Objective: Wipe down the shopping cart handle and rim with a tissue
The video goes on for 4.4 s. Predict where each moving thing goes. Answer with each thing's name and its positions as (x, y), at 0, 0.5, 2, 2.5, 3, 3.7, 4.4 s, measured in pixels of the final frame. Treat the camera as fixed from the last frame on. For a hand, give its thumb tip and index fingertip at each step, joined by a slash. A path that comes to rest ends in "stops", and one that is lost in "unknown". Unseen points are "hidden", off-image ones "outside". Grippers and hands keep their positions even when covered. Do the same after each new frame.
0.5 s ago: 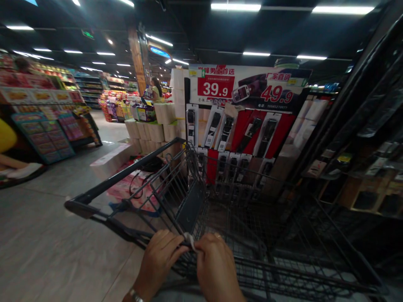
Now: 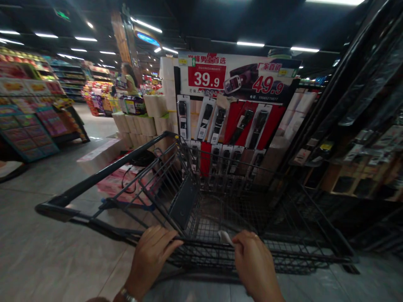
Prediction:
white tissue: (225, 238) (204, 243) (207, 252) (261, 248) (323, 248) (317, 261) (324, 281)
left hand: (179, 239)/(178, 237) (183, 249)/(183, 247) (187, 289)/(187, 266) unknown
right hand: (242, 245)/(230, 246) (207, 247)/(203, 249) (218, 260)/(209, 267) (273, 257)/(265, 258) (334, 261)/(324, 247) (331, 272)/(321, 255) (342, 296)/(329, 285)

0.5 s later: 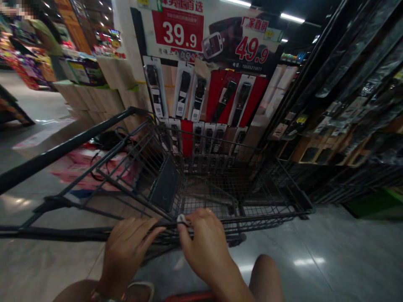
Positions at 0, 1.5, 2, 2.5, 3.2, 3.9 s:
white tissue: (183, 220) (186, 227) (238, 215) (288, 207) (283, 217) (287, 231)
left hand: (159, 230)/(159, 227) (166, 263)/(166, 243) unknown
right hand: (186, 223)/(183, 225) (197, 233)/(188, 240) (249, 221)/(241, 223) (296, 215)/(289, 206) (292, 224)/(286, 212) (298, 240)/(290, 233)

